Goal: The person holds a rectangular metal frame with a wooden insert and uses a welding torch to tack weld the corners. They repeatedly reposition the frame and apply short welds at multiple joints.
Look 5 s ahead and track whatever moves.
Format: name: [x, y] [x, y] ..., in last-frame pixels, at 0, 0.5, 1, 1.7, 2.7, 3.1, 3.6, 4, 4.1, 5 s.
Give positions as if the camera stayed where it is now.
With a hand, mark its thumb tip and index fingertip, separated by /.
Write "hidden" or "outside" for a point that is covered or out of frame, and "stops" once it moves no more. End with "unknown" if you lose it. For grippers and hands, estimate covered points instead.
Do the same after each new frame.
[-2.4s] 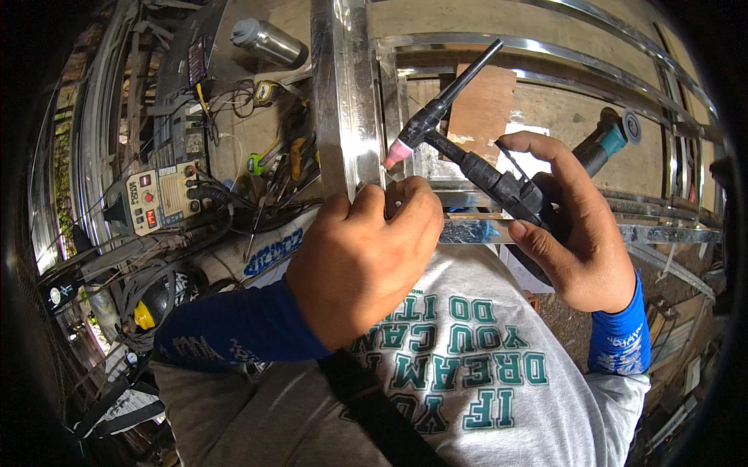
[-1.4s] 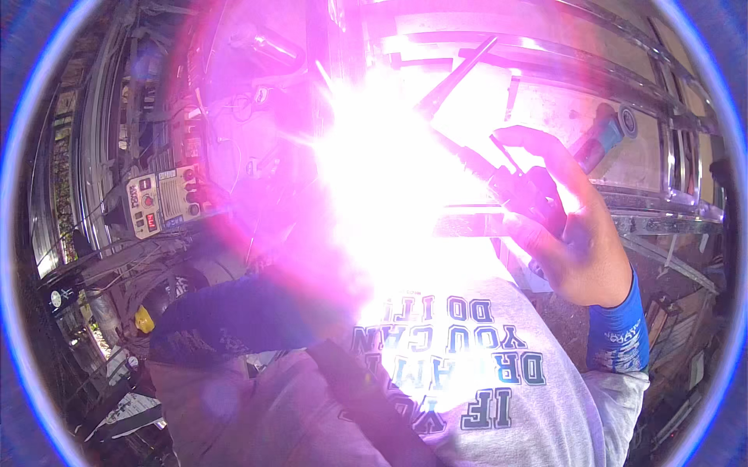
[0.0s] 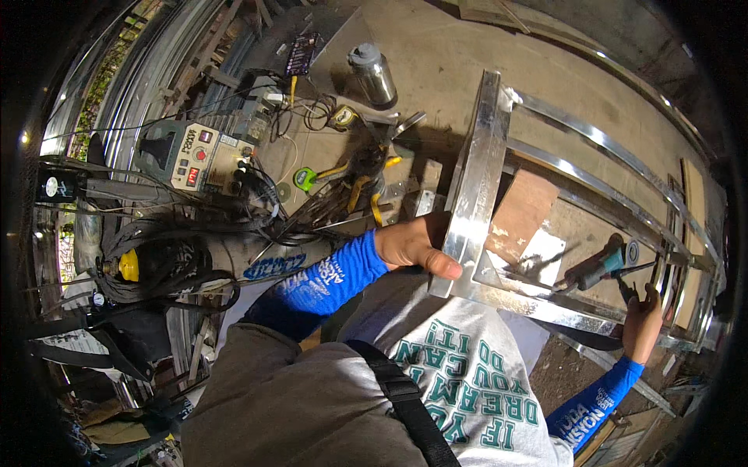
black TIG welding torch with pink nozzle: [631, 292] [622, 263] stops
small rectangular plywood board: [521, 215] [521, 215] [521, 215] [525, 203] [548, 222] [551, 209] [558, 215] [556, 212] stops
left hand: [455, 277]/[489, 229] [428, 246]/[452, 260] [446, 223]/[490, 205] [472, 228]/[503, 196] [516, 174]/[524, 163] [508, 170]/[519, 166] [495, 161]/[509, 166] [474, 145]/[499, 156] [465, 141]/[493, 153] [471, 205]/[476, 215]
right hand: [639, 298]/[650, 283] [485, 334]/[483, 328] [509, 263]/[509, 259] [537, 202]/[536, 205] [580, 301]/[572, 256] [565, 263]/[567, 243] [575, 270]/[570, 253] [569, 256]/[567, 247] [568, 258]/[567, 247] [573, 256]/[560, 264]

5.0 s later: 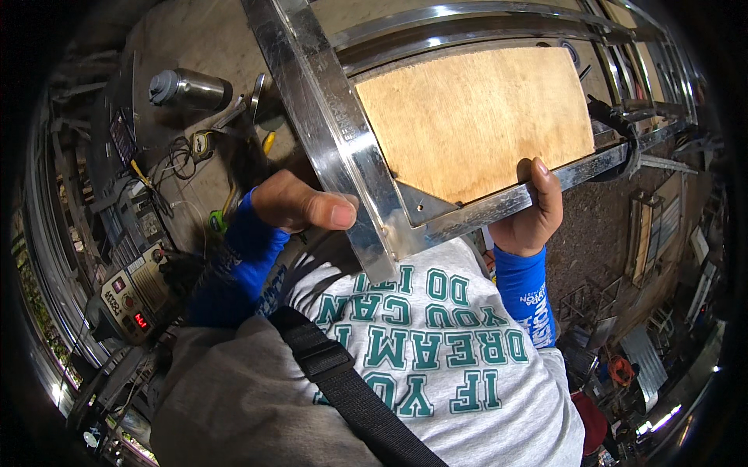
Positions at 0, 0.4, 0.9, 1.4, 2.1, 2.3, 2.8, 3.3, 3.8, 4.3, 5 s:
small rectangular plywood board: [475, 121] [484, 103] [493, 105] [513, 114] [495, 130] [506, 130] [499, 132] [485, 125] [396, 151] [370, 156] [359, 174]
right hand: [540, 161]/[527, 180] [544, 161]/[528, 168] [532, 167]/[521, 184] [533, 171]/[516, 161] [526, 171]/[515, 142] [531, 172]/[515, 148] [532, 171]/[517, 178] [522, 159]/[508, 136] [505, 169]/[494, 142] [503, 170]/[494, 142] [507, 186]/[487, 168]

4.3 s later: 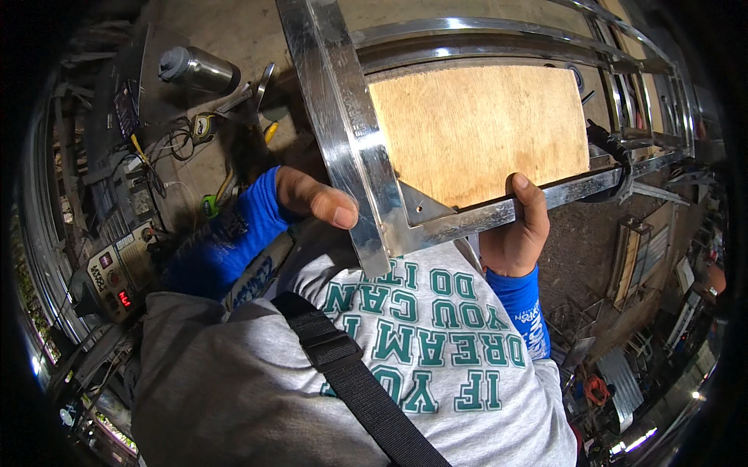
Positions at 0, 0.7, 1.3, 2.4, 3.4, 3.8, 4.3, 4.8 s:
small rectangular plywood board: [479, 133] [477, 141] [482, 128] [456, 153] [416, 156] [426, 146] [436, 149] [460, 143]
right hand: [520, 177]/[509, 151] [521, 192]/[502, 174] [525, 173]/[514, 197] [485, 220]/[467, 174] [421, 230]/[430, 169] [431, 221]/[438, 163] [442, 219]/[453, 166] [466, 215]/[480, 168]

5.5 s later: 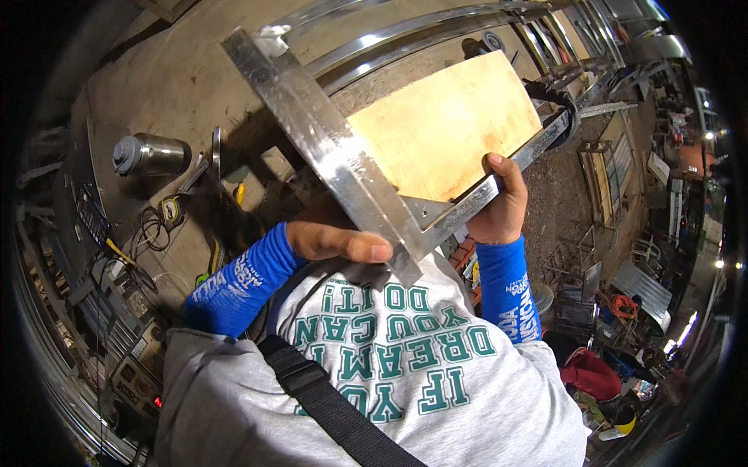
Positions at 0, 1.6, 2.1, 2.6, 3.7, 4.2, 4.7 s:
small rectangular plywood board: [446, 131] [445, 140] [449, 138] [451, 138] [443, 125] [414, 115] [397, 139]
right hand: [492, 152]/[477, 146] [512, 156]/[498, 154] [507, 159]/[493, 159] [502, 160]/[491, 155] [568, 194]/[517, 138] [465, 136]/[454, 135] [546, 261]/[514, 269]

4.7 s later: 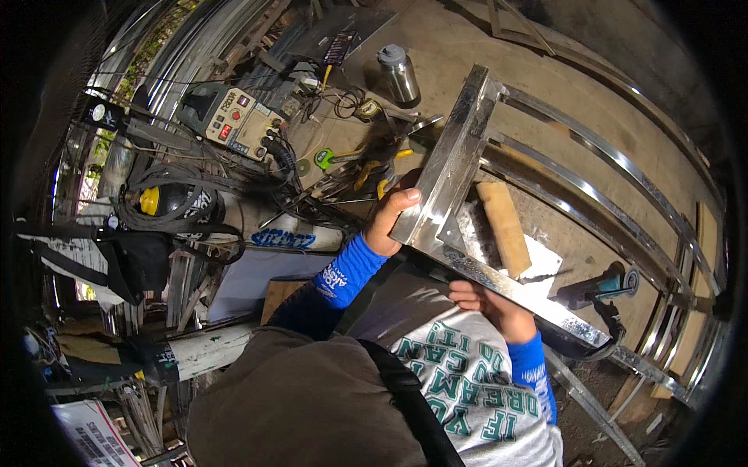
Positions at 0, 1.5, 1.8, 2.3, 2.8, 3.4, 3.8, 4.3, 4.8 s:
black TIG welding torch with pink nozzle: [608, 314] [644, 296] [546, 238] [522, 219] [513, 218] stops
left hand: [408, 193]/[438, 184] [289, 205]/[308, 178] [271, 261]/[301, 223] [296, 325]/[323, 286] [288, 296]/[322, 265] [330, 292]/[383, 283] [280, 283]/[324, 266] [310, 288]/[360, 271] [312, 295]/[363, 280]
right hand: [487, 286]/[465, 276] [528, 313]/[580, 305] [463, 331]/[498, 295] [459, 328]/[474, 296] [448, 327]/[451, 305] [444, 329]/[448, 305] [446, 332]/[452, 311] stops

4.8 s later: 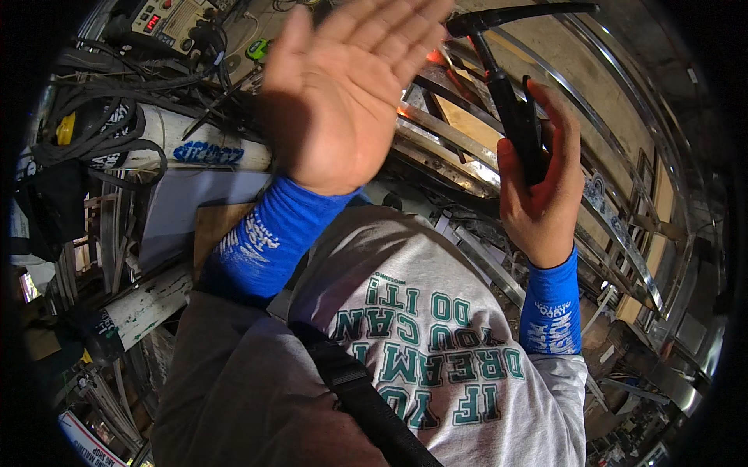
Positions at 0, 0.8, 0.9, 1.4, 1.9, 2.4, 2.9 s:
black TIG welding torch with pink nozzle: [504, 93] [495, 97] [496, 101] [510, 92] [593, 94] [644, 149] [639, 122]
left hand: [281, 10]/outside [306, 27]/outside [323, 29]/[432, 10] [231, 15]/outside [198, 31]/outside [332, 166]/[343, 155] [339, 83]/[347, 70]
right hand: [508, 140]/[537, 85] [503, 143]/[521, 89] [502, 146]/[520, 95] [516, 142]/[542, 87] [594, 134]/[633, 101] [648, 171]/[657, 147] [655, 135]/[655, 128]

